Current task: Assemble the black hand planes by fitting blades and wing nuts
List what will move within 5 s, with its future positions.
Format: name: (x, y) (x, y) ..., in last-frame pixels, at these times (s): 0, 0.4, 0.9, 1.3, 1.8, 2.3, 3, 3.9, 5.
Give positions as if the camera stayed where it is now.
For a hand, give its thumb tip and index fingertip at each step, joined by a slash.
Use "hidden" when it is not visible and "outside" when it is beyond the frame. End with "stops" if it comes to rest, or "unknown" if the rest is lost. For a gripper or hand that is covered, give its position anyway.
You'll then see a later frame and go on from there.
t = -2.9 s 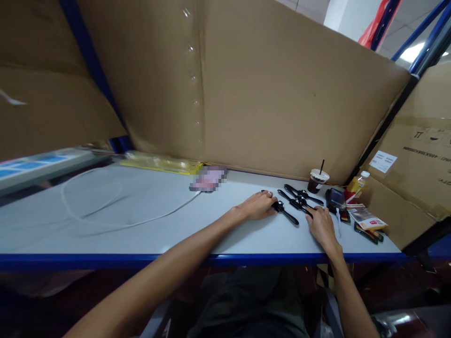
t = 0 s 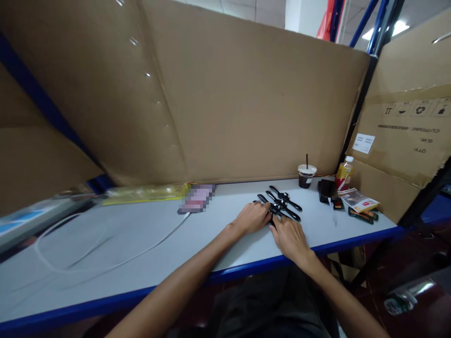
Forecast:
black wristwatch-like piece: (271, 221) (269, 221) (268, 221) (269, 219) (267, 223) (268, 222) (263, 219) stops
left hand: (270, 212)/(267, 212) (268, 212)/(267, 212) (267, 213)/(266, 214) (268, 214)/(264, 212) (265, 220)/(260, 223) (265, 215)/(260, 221) (258, 214)/(259, 216) (259, 213)/(261, 212) (260, 209)/(260, 209)

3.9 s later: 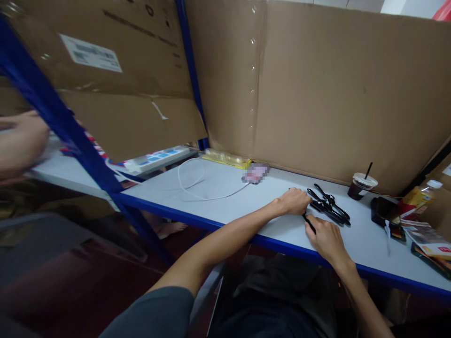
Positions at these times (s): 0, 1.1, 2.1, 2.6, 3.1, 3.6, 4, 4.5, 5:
right hand: (308, 223)/(306, 221) (308, 223)/(308, 219) (309, 223)/(306, 212) stops

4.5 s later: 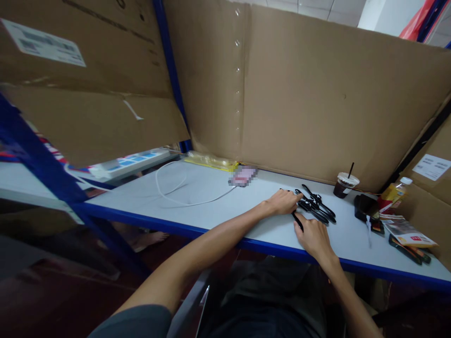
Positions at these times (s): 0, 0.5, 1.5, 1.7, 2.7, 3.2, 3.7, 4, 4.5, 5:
left hand: (294, 204)/(297, 200) (292, 208)/(294, 205) (297, 206)/(292, 203) (297, 205)/(292, 203) (299, 200)/(291, 206) (275, 177)/(273, 183) (272, 180)/(269, 184) (277, 187)/(276, 186) stops

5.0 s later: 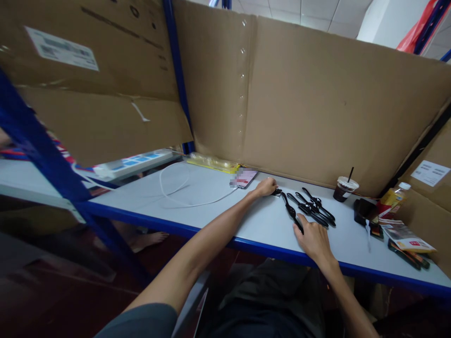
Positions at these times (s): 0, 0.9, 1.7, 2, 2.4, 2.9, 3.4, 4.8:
black wristwatch-like piece: (291, 211) (291, 211) (288, 202) (288, 202) (288, 202) (284, 191) (281, 188) (281, 188)
black wristwatch-like piece: (306, 209) (306, 209) (305, 210) (311, 216) (312, 218) (311, 219) (300, 221) (299, 217)
left hand: (277, 187)/(275, 190) (281, 191)/(278, 191) (286, 192)/(287, 192) (291, 204)/(292, 200) (288, 211)/(293, 204) (286, 195)/(284, 188) (305, 212)/(295, 212) (301, 214)/(297, 213)
right hand: (297, 225)/(298, 215) (297, 225)/(297, 217) (316, 223)/(315, 217) (321, 229)/(320, 225) (320, 228)/(322, 233) (318, 230)/(321, 233) (307, 230)/(310, 228) (301, 222)/(305, 223)

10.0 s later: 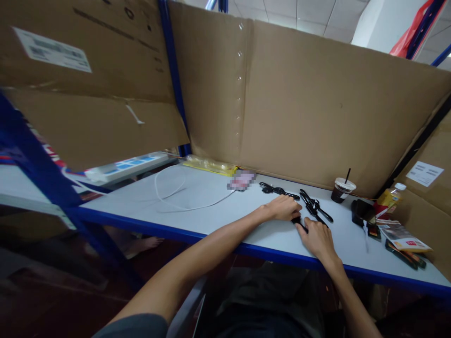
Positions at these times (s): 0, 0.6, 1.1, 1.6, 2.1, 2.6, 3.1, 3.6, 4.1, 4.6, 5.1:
black wristwatch-like piece: (297, 220) (296, 218) (297, 219) (296, 217) (294, 216) (294, 215) (293, 215) (294, 215) (294, 224) (294, 223) (289, 213)
black wristwatch-like piece: (311, 207) (311, 207) (311, 207) (311, 207) (311, 207) (311, 207) (311, 207) (311, 207) (313, 208) (313, 216) (312, 218)
left hand: (298, 214)/(293, 215) (297, 208)/(292, 209) (303, 220)/(298, 214) (297, 213)/(296, 212) (297, 195)/(291, 198) (286, 194)/(282, 198) (279, 191)/(277, 195) (278, 190)/(280, 190) (305, 214)/(306, 211) (302, 220)/(296, 220) (298, 209)/(297, 209)
right hand: (299, 224)/(304, 226) (299, 224)/(304, 226) (300, 224)/(303, 223) (300, 223)/(304, 226) (300, 223)/(304, 226) (300, 223)/(305, 225) (301, 222)/(305, 225) (300, 223)/(304, 225) (319, 219)/(319, 215) (322, 230)/(321, 227) (320, 232)/(320, 231)

